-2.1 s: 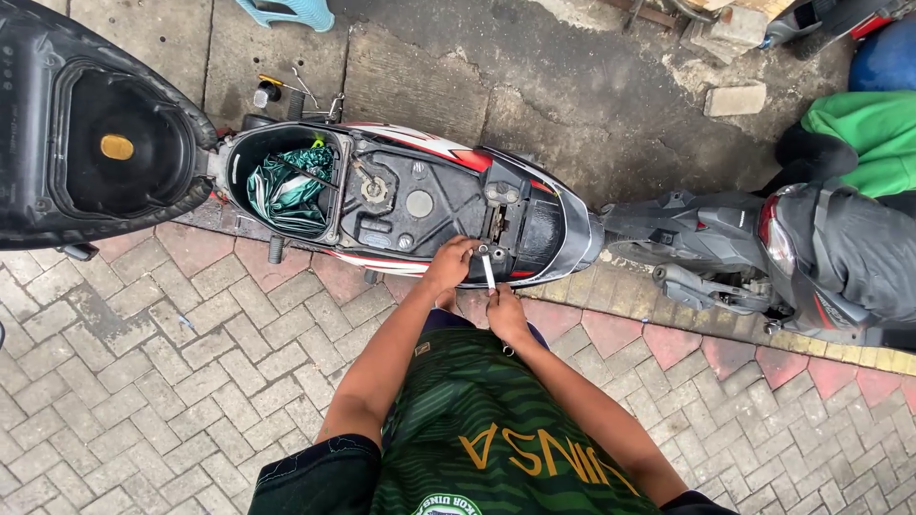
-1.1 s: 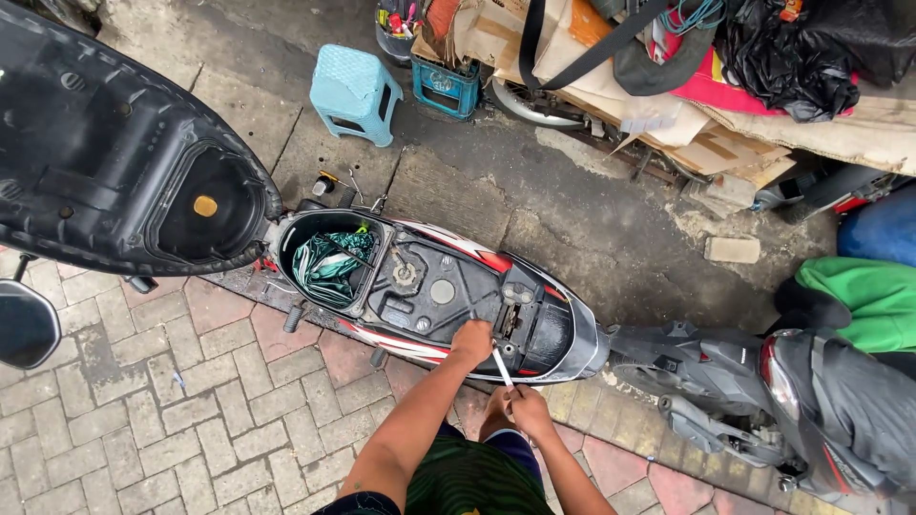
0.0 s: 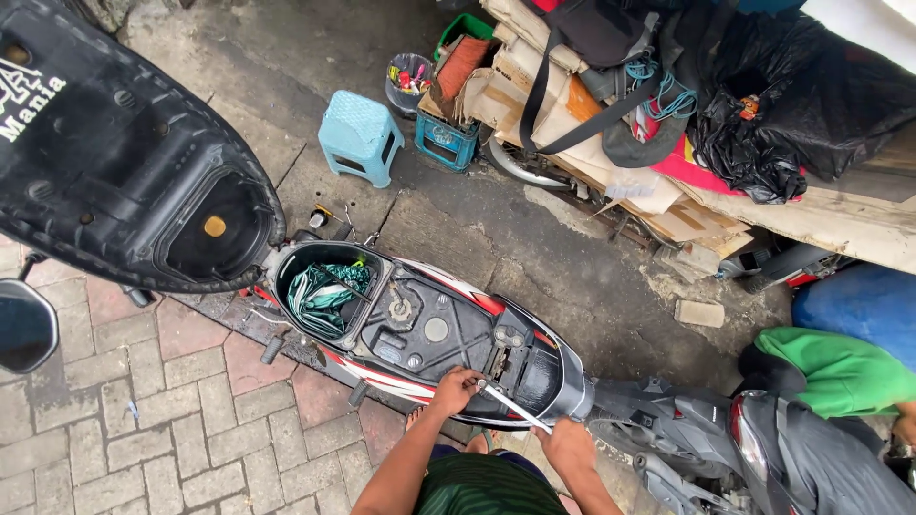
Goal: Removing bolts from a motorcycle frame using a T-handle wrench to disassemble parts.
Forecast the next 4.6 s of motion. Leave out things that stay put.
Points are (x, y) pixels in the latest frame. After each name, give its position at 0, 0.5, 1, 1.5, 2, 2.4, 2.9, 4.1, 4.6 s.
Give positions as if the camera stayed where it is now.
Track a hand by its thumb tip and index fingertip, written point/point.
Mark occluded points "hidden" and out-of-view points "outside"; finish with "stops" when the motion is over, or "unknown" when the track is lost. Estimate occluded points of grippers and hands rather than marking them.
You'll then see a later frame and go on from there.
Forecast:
silver double-ended ring wrench: (524, 413) (529, 398) (535, 391) (512, 336) (562, 357) (560, 371) stops
right hand: (532, 428)/(558, 438) (541, 409)/(554, 391) (524, 397)/(501, 377) (493, 362)/(499, 357) (528, 367)/(536, 360) (526, 375)/(534, 372) stops

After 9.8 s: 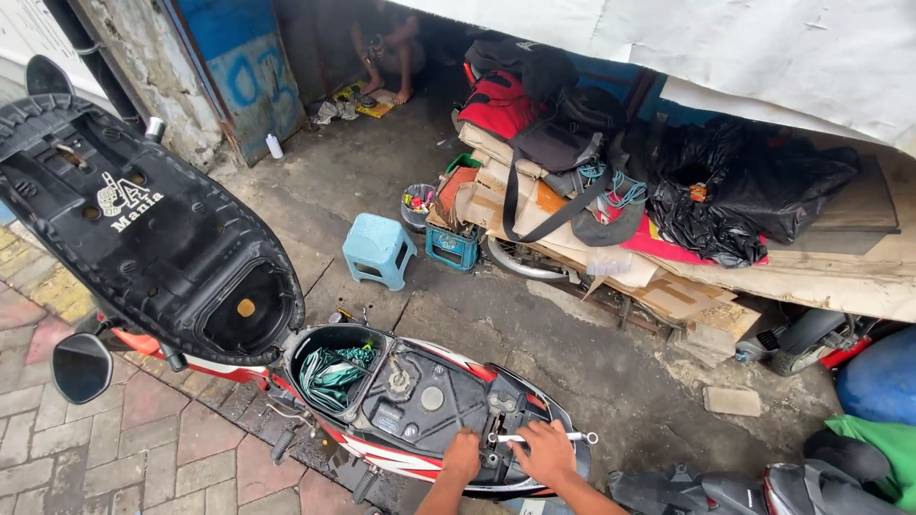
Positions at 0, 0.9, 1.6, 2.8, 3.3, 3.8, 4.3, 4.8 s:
right hand: (508, 441)/(515, 436) (504, 456)/(513, 449) (504, 461)/(510, 453) (503, 455)/(509, 446) (506, 458)/(511, 448) (513, 452)/(518, 445) (515, 440)/(523, 435) (513, 441)/(521, 436)

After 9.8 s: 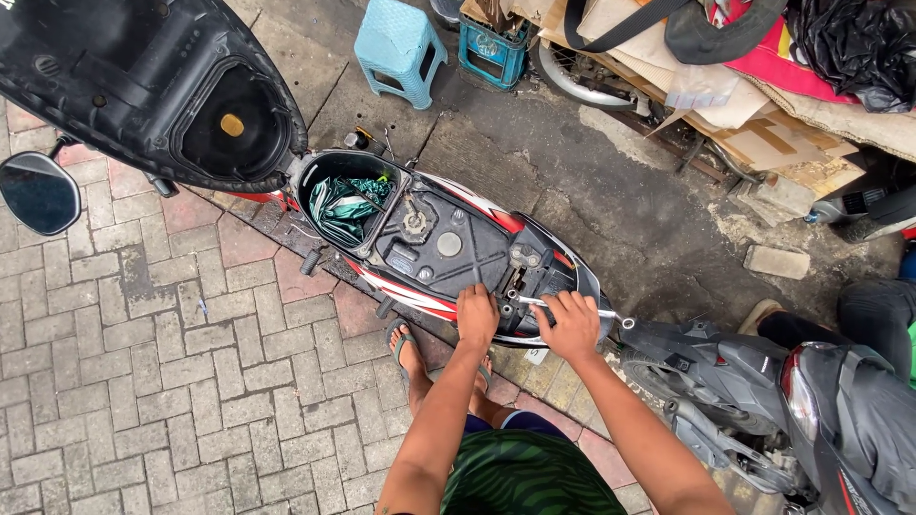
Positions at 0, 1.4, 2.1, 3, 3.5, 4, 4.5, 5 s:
left hand: (492, 296)/(485, 296) (422, 239)/(420, 240) (420, 247)/(417, 245) (422, 240)/(419, 242) (421, 244)/(418, 244) (420, 243)/(416, 237) stops

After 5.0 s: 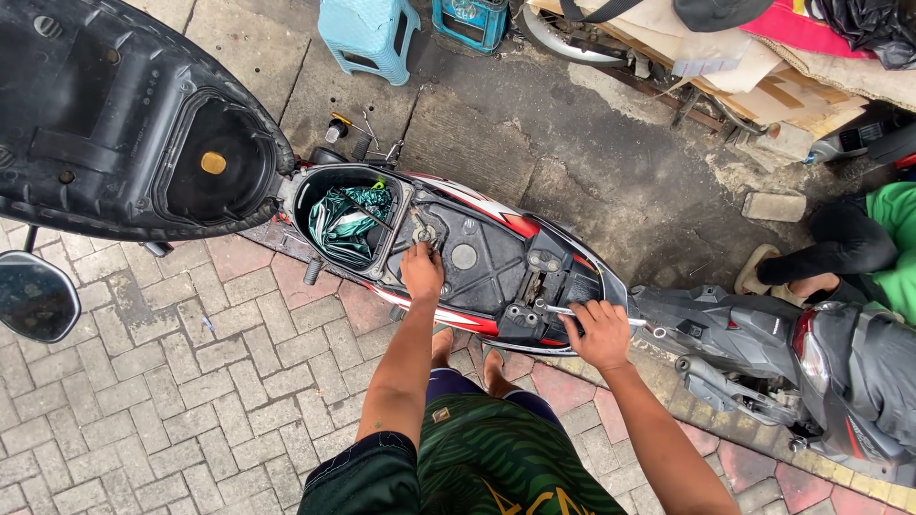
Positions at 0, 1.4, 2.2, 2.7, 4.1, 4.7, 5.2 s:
silver double-ended ring wrench: (600, 316) (599, 321) (528, 326) (516, 313) (488, 277) stops
left hand: (434, 253)/(429, 249) (454, 317)/(440, 286) (450, 305)/(448, 292) (447, 304)/(446, 291) (438, 312)/(437, 280) (432, 298)/(443, 281) (430, 299)/(442, 281)
right hand: (563, 315)/(571, 308) (561, 319)/(569, 312) (529, 303)/(522, 299) (529, 299)/(522, 294) (511, 264)/(500, 262) stops

